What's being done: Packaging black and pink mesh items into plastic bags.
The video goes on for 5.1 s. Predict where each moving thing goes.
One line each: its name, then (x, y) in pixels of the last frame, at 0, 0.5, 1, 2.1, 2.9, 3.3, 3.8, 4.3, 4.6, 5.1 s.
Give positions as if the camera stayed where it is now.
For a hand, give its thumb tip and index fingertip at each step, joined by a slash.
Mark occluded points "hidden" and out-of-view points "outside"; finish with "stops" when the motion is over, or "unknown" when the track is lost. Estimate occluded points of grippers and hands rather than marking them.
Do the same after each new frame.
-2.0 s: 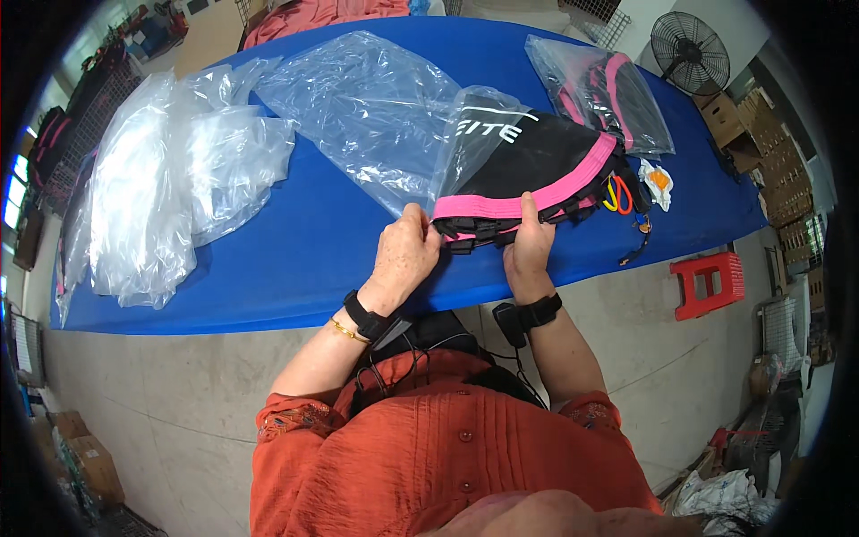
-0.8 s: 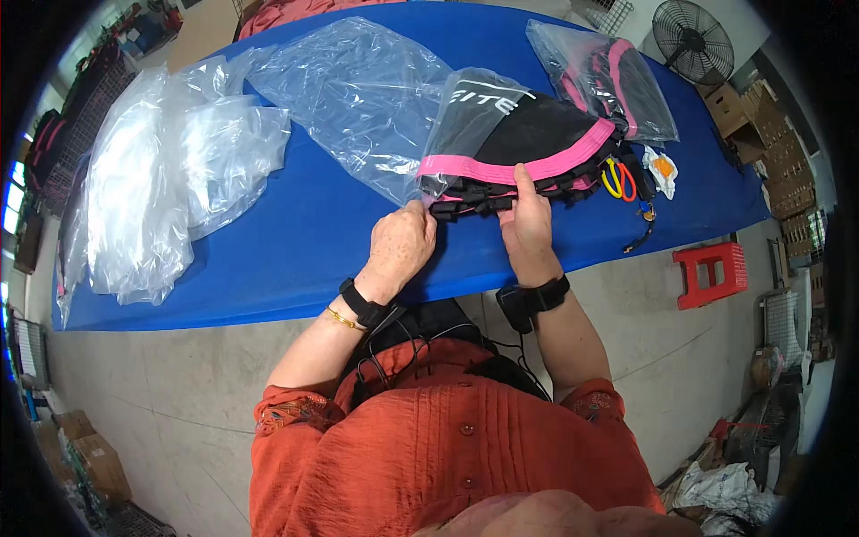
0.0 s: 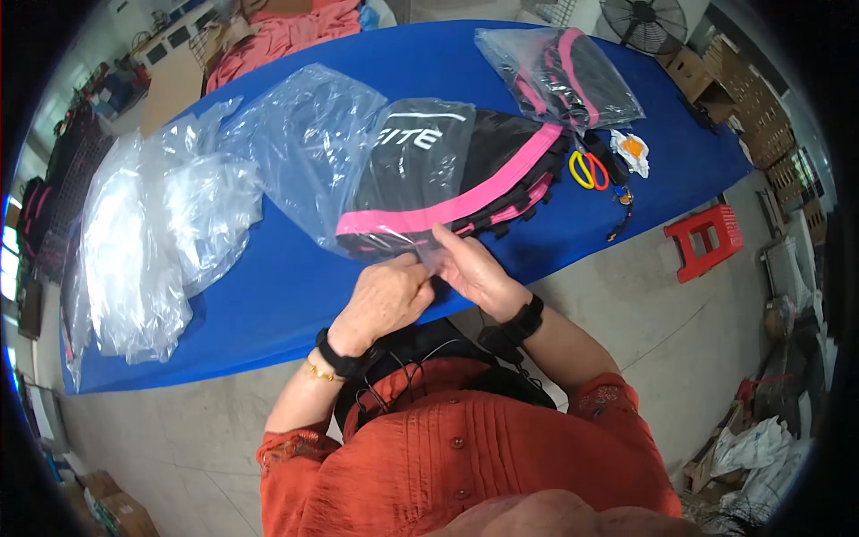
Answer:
folded black mesh mat with pink trim: (454, 177) (444, 187) (427, 181) (390, 208) (398, 201) (412, 197) (406, 198) (403, 196) (391, 194) (371, 202)
clear plastic bag: (349, 161) (340, 155) (333, 142) (341, 125) (379, 134) (401, 132) (388, 132) (384, 121) (366, 129) (342, 152)
left hand: (426, 286)/(418, 284) (368, 294)/(362, 294) (329, 266)/(324, 266) (422, 308)/(419, 238) (410, 281)/(406, 226) (410, 271)/(413, 222) (289, 218)/(271, 189) (307, 212)/(309, 210) (322, 242)/(323, 241) (305, 283)/(286, 265)
right hand: (437, 227)/(422, 236) (553, 146)/(560, 138) (553, 170)/(550, 157) (465, 169)/(464, 166) (497, 227)/(498, 230) (502, 238)/(498, 241) (518, 287)/(512, 225) (510, 275)/(494, 228) (493, 268)/(477, 225) (477, 271)/(460, 223)

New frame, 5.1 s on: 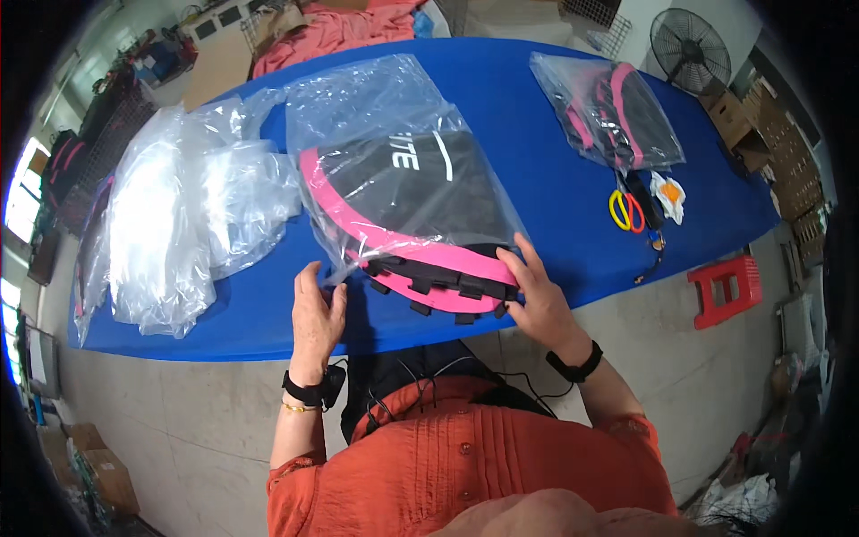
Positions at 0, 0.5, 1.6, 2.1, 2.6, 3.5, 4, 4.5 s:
folded black mesh mat with pink trim: (419, 219) (410, 229) (415, 212) (408, 201) (400, 209) (400, 188) (397, 171) (398, 143)
clear plastic bag: (396, 164) (390, 174) (392, 166) (389, 174) (388, 172) (394, 184) (394, 195) (397, 193)
left hand: (339, 288)/(322, 266) (347, 277)/(340, 275) (346, 259)/(337, 252) (346, 299)/(343, 282) (446, 323)/(435, 284) (451, 287)/(467, 254) (447, 265)/(464, 228) (445, 224)/(460, 188)
right hand: (512, 302)/(504, 254) (512, 301)/(507, 256) (502, 264)/(489, 253) (477, 284)/(470, 266) (503, 246)/(512, 232) (495, 306)/(498, 305) (496, 333)/(500, 333) (500, 339)/(501, 339)

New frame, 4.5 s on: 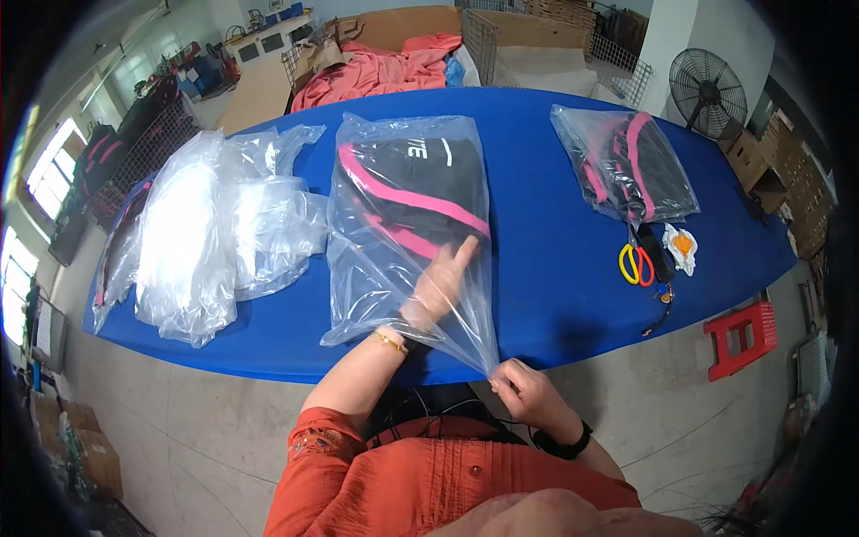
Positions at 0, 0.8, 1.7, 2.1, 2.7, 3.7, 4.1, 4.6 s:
folded black mesh mat with pink trim: (416, 191) (425, 151) (415, 160) stops
clear plastic bag: (412, 239) (422, 225) (414, 245) (398, 257) (404, 265) (398, 272) stops
left hand: (457, 270)/(473, 236) (458, 219)/(473, 188) (400, 256)/(388, 203) (331, 326)/(286, 297) (309, 368)/(300, 371) (260, 367)/(264, 364) (269, 372)/(265, 372) (279, 377)/(270, 377)
right hand: (499, 382)/(499, 383) (512, 389)/(514, 388) (518, 380)/(520, 375) (501, 382)/(506, 373) (526, 357)/(534, 361) (512, 389)/(517, 385) (515, 381)/(519, 382) (524, 372)/(523, 383)

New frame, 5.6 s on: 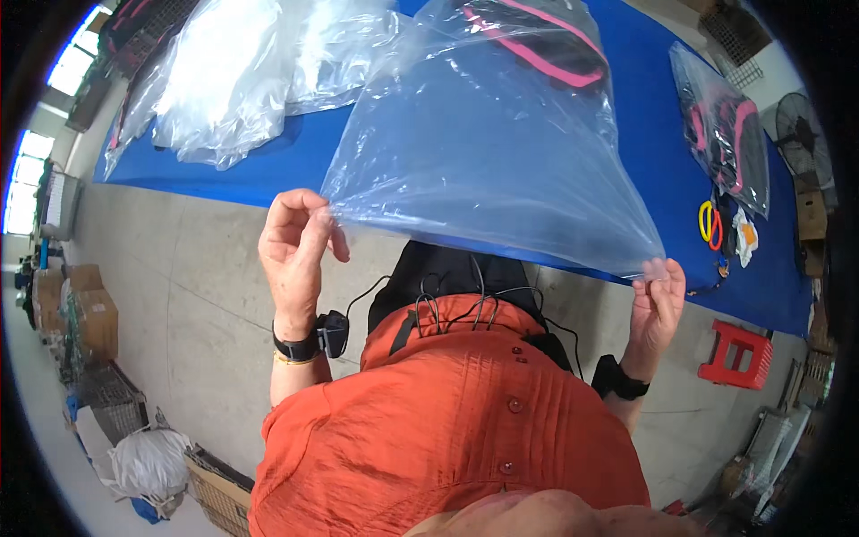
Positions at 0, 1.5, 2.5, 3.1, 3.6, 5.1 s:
folded black mesh mat with pink trim: (540, 35) (540, 35) (540, 35) (540, 35) (540, 35) (553, 120)
clear plastic bag: (490, 141) (519, 161) (519, 166) (546, 155) (549, 142) (585, 71)
left hand: (324, 211)/(324, 205) (356, 229)/(359, 225) (353, 217)/(332, 237) (331, 198)/(315, 213) (302, 202)/(296, 195) outside
right hand: (660, 281)/(666, 259) (676, 273)/(676, 262) (664, 273)/(676, 264) (639, 271)/(668, 257) (667, 274)/(678, 267) (749, 97)/(746, 102)

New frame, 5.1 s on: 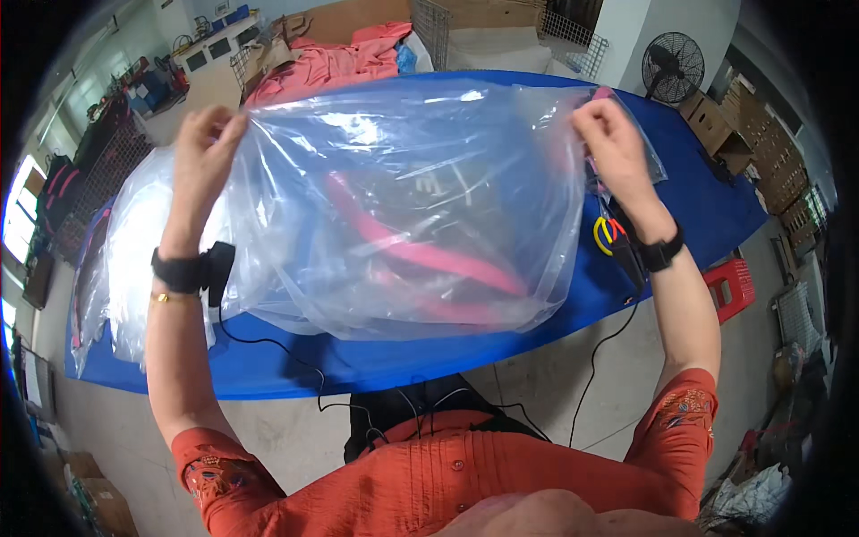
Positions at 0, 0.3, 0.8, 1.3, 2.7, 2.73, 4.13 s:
folded black mesh mat with pink trim: (427, 242) (426, 251) (426, 264) (431, 257) (452, 257) stops
clear plastic bag: (409, 215) (409, 244) (417, 256) (425, 264) (455, 252) (455, 252) (448, 257)
left hand: (240, 118)/(231, 120) (305, 159)/(297, 162) (322, 190)/(315, 194) (313, 211)/(310, 204) (358, 354)/(355, 341) (353, 352)/(347, 336) (339, 189)/(347, 207)
right hand: (575, 114)/(575, 121) (504, 165)/(510, 170) (483, 182)/(486, 191) (499, 171)/(497, 167) (558, 296)/(556, 290) (558, 296)/(556, 290) (556, 288)/(561, 275)

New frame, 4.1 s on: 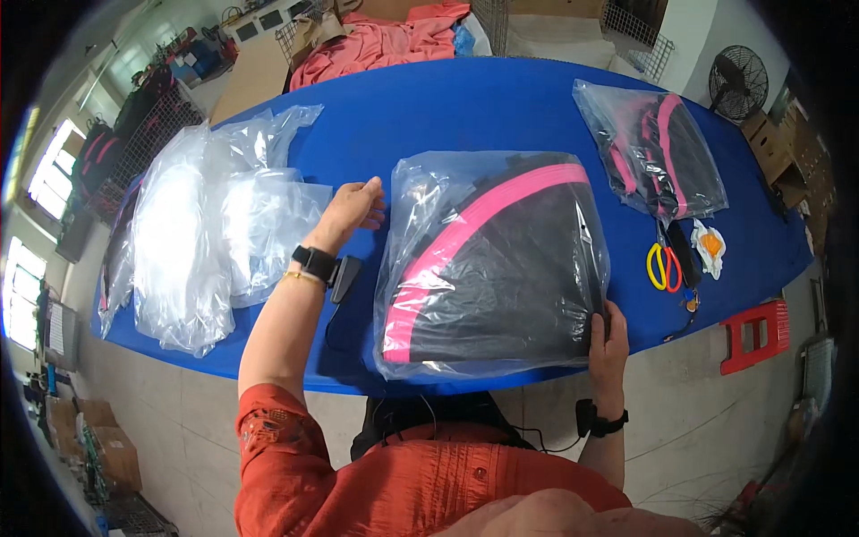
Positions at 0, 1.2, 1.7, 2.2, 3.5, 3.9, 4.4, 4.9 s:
folded black mesh mat with pink trim: (497, 266) (495, 270) (511, 270) (517, 268) (535, 261) (546, 236) stops
clear plastic bag: (490, 263) (483, 264) (501, 262) (507, 259) (524, 254) (535, 231) stops
left hand: (378, 178)/(386, 197) (373, 161)/(371, 164) (436, 373)/(405, 301) (440, 367)/(409, 299) (448, 351)/(414, 283) (463, 315)/(435, 249) stops
right hand: (599, 316)/(607, 301) (597, 318)/(606, 304) (594, 319)/(602, 306) (595, 317)/(603, 304) (623, 325)/(625, 309) (634, 318)/(648, 304) (641, 309)/(643, 300) (606, 296)/(616, 284)

